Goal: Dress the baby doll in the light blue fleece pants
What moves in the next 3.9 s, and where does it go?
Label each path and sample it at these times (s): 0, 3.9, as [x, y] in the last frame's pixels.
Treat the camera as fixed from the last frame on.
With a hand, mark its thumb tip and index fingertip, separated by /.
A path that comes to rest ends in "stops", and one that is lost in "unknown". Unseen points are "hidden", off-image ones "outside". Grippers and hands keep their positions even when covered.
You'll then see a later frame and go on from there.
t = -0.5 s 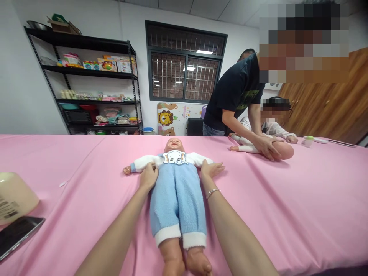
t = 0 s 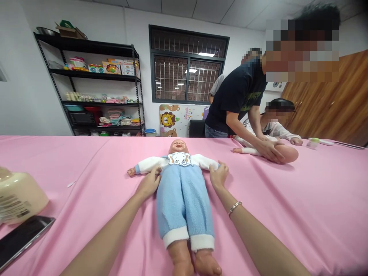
right hand: [212, 165]/[217, 162] [209, 184]/[198, 187]

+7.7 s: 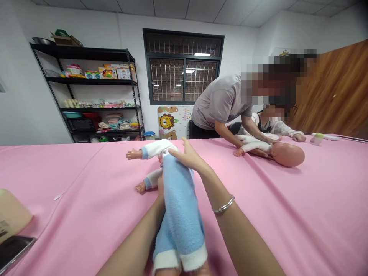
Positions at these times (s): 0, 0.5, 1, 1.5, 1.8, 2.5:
baby doll in white top: [173, 165] [185, 169] [170, 168] stops
light blue fleece pants: [181, 211] [194, 208] [177, 202] [175, 203] [172, 203] [169, 200]
right hand: [169, 152]/[181, 138] [187, 160]/[198, 146] unknown

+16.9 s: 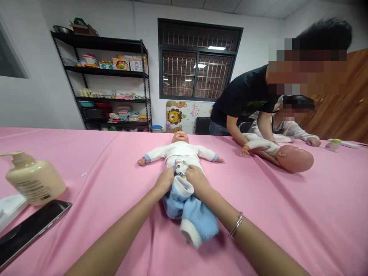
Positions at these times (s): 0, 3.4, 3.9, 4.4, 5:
light blue fleece pants: [189, 203] [185, 189] [191, 185] [185, 188] [186, 193]
right hand: [184, 178]/[185, 180] [192, 183]/[188, 177] unknown

